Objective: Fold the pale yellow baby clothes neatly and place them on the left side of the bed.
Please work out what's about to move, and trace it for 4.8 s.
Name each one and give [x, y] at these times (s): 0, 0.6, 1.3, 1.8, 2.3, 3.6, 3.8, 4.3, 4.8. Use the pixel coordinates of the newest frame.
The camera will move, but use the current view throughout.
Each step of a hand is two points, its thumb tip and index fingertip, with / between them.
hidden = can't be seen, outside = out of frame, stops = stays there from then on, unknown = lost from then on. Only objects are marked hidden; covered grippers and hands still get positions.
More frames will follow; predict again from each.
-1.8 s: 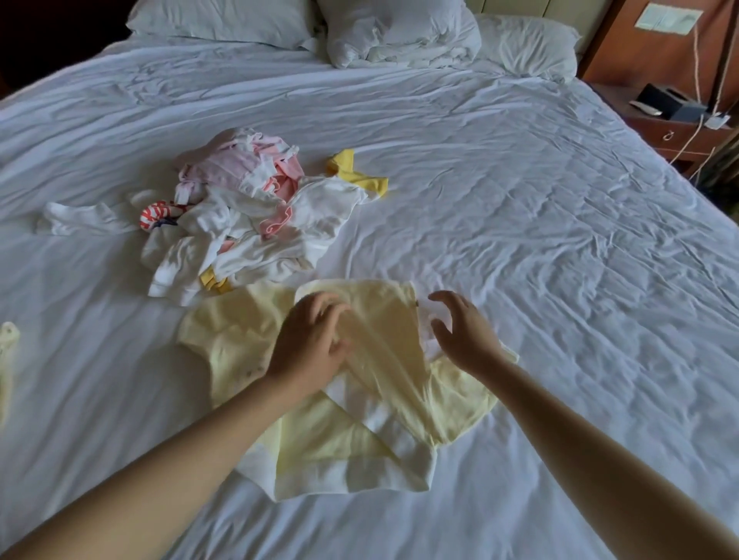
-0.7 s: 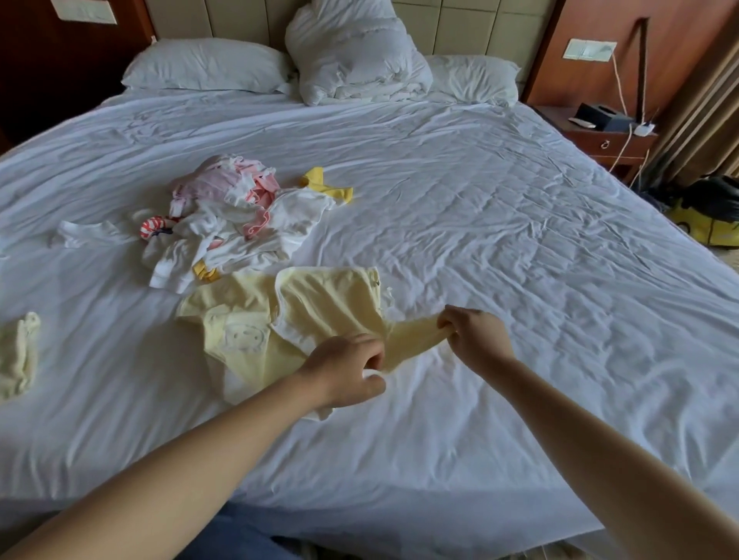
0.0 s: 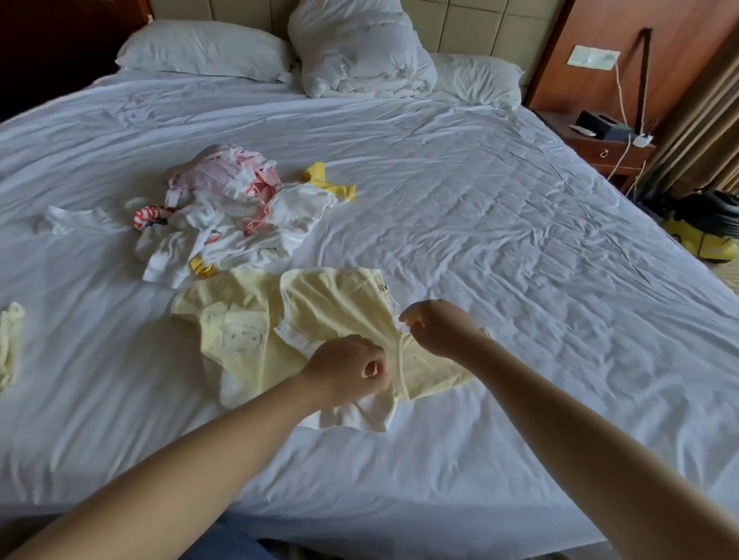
pale yellow baby top with white trim: [318, 337] [313, 338] [318, 343] [320, 349] [322, 350] [311, 353] [299, 354] [290, 348] [284, 352]
left hand: [388, 373]/[374, 375] [313, 361]/[322, 351] [284, 362]/[295, 356] [326, 329]/[326, 303] [318, 307]/[312, 285] [315, 414]/[326, 391] [268, 379]/[275, 369] [208, 352]/[210, 343] [209, 356]/[205, 336]
right hand: [421, 319]/[400, 315] [343, 320]/[353, 289] [351, 391]/[358, 384] [350, 327]/[330, 308] [336, 295]/[337, 272] [357, 413]/[353, 386] [336, 369]/[335, 372] [197, 302]/[182, 301] [183, 315]/[177, 312]

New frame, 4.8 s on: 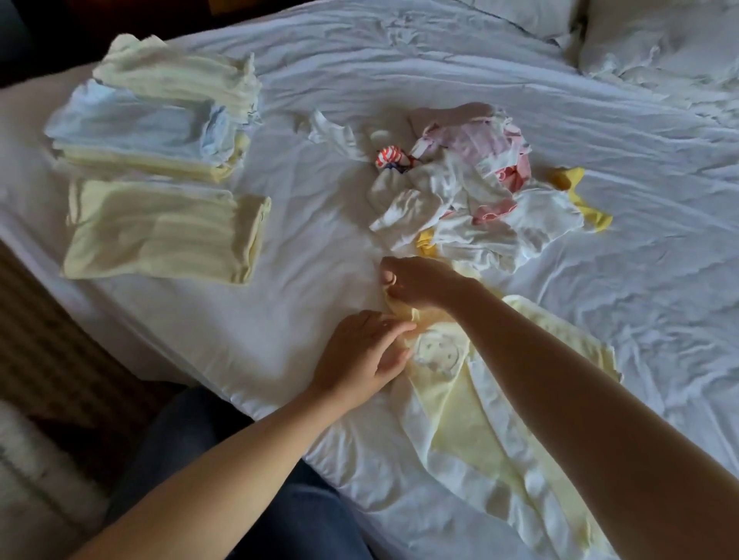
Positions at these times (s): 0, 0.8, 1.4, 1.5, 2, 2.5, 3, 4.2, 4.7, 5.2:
pale yellow baby top with white trim: [479, 393] [529, 404] [518, 415] [521, 415] [529, 405] [524, 411] [518, 418] [519, 435] [543, 433] [534, 418]
left hand: [406, 350]/[410, 326] [493, 351]/[467, 333] [513, 394]/[496, 381] [525, 404]/[503, 393] [558, 454]/[557, 453] [502, 411]/[502, 381] [460, 424]/[465, 418] [429, 397]/[452, 335] [523, 492]/[506, 388] [518, 457]/[518, 386]
right hand: [391, 285]/[386, 277] [548, 299]/[530, 289] [547, 352]/[563, 328] [541, 358]/[565, 329] [615, 394]/[581, 361] [540, 410]/[548, 370] [514, 398]/[520, 369] [529, 379]/[535, 374] [564, 495]/[564, 488] [539, 452]/[544, 406]

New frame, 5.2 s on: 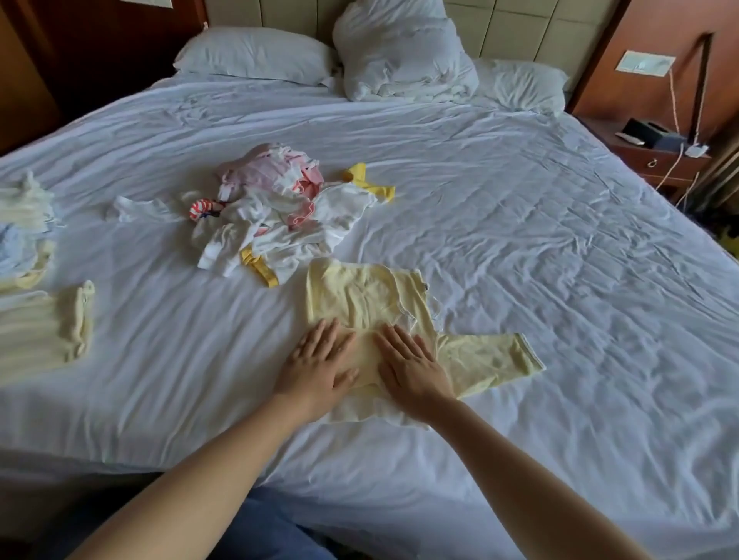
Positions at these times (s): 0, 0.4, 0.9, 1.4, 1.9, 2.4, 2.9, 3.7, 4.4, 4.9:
pale yellow baby top with white trim: [367, 338] [372, 340] [367, 341] [373, 340] [379, 337] [369, 340] [368, 339] [366, 344] [367, 345] [365, 310]
left hand: [358, 367]/[352, 324] [365, 363]/[348, 318] [463, 380]/[463, 341] [472, 390]/[469, 347] [439, 305]/[451, 316] [346, 333]/[352, 314] [347, 371]/[353, 344] [296, 406]/[325, 378] [308, 351]/[290, 373] [308, 272]/[304, 286]
right hand: [379, 359]/[376, 328] [401, 359]/[398, 328] [503, 353]/[495, 330] [514, 342]/[509, 342] [449, 304]/[449, 319] [404, 339]/[391, 329] [394, 378]/[385, 341] [418, 429]/[404, 389] [432, 358]/[442, 373] [417, 267]/[418, 277]

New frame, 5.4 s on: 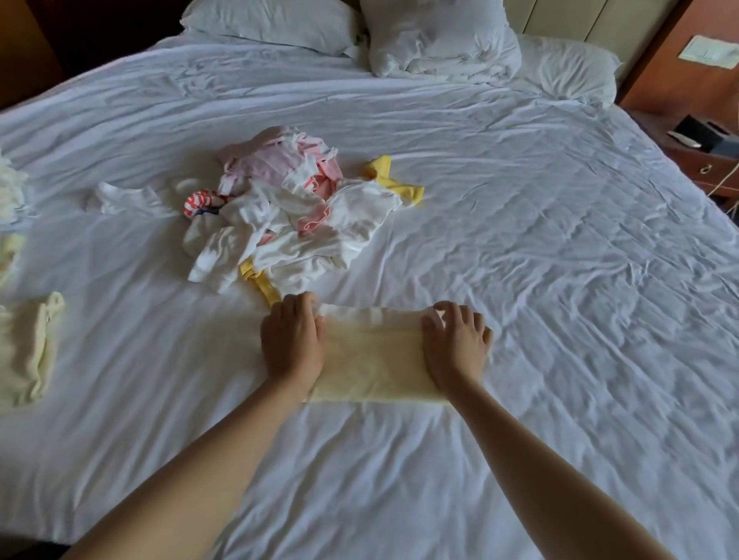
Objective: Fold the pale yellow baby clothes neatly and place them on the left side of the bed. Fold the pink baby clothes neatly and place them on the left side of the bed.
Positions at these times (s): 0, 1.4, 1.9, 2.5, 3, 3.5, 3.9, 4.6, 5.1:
pale yellow baby top with white trim: [373, 356] [382, 354] [246, 326] outside outside outside outside stops
left hand: [316, 323]/[312, 311] [323, 344]/[332, 328] [138, 326]/[156, 304] outside outside outside outside [158, 270]/[158, 235] [226, 192]/[233, 169]
right hand: [432, 314]/[435, 309] [444, 353]/[427, 326] [322, 321]/[300, 290] outside outside outside outside [241, 276]/[228, 245] [264, 174]/[258, 150]

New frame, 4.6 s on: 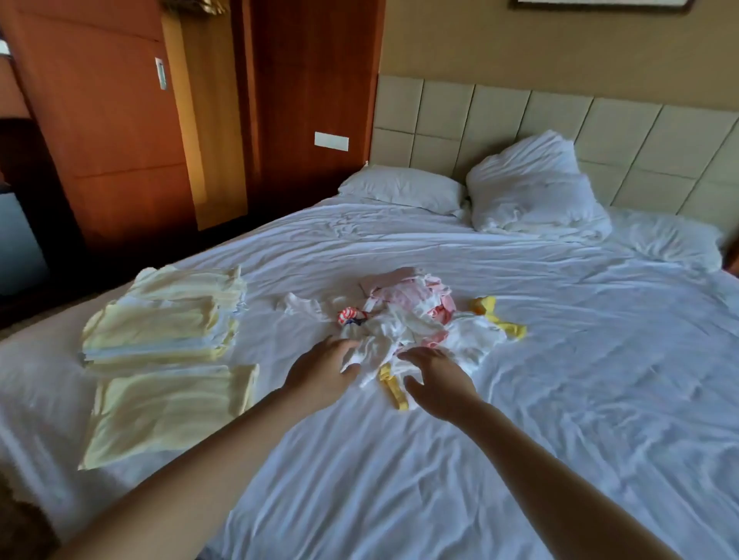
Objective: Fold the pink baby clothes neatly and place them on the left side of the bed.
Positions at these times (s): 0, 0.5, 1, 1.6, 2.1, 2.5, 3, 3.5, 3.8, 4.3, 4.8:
pink baby romper: [398, 289] [398, 289] [393, 288] [443, 328] [524, 386] [513, 440] [486, 500] [462, 522] [466, 548] [448, 544] [467, 535]
left hand: [358, 360]/[358, 337] [387, 313]/[392, 298] [371, 302]/[374, 292] [421, 312]/[419, 313] [604, 245]/[548, 254] [510, 329]/[547, 312] [467, 489]/[470, 495] [491, 420]/[467, 435] [474, 494]/[468, 497] [444, 525]/[431, 533] [520, 480]/[523, 436]
right hand: [406, 375]/[396, 351] [412, 303]/[409, 286] [403, 293]/[398, 296] [501, 296]/[488, 303] [703, 231]/[728, 240] [618, 334]/[630, 320] [507, 504]/[530, 522] [508, 447]/[506, 453] [523, 500]/[511, 486] [465, 496]/[475, 470] [515, 402]/[498, 409]

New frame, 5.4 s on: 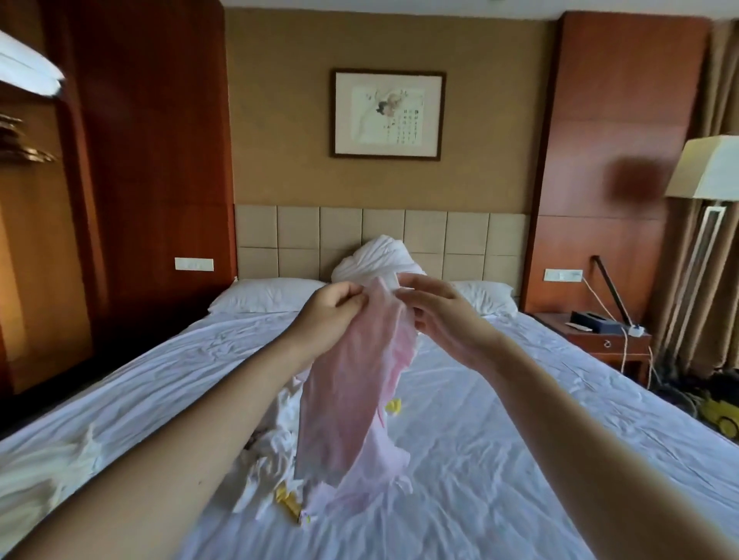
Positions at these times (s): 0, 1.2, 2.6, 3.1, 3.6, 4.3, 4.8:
pink baby romper: [352, 398] outside [368, 529] [431, 424] [465, 290] [438, 492] [430, 549]
left hand: [364, 293]/[376, 300] [336, 477]/[336, 490] [342, 397]/[344, 406] [411, 325]/[397, 328] [418, 247]/[408, 251] [373, 553]/[368, 555] outside
right hand: [395, 294]/[383, 292] [343, 505]/[357, 476] [451, 426]/[449, 423] [510, 353]/[508, 350] [519, 244]/[518, 238] outside outside

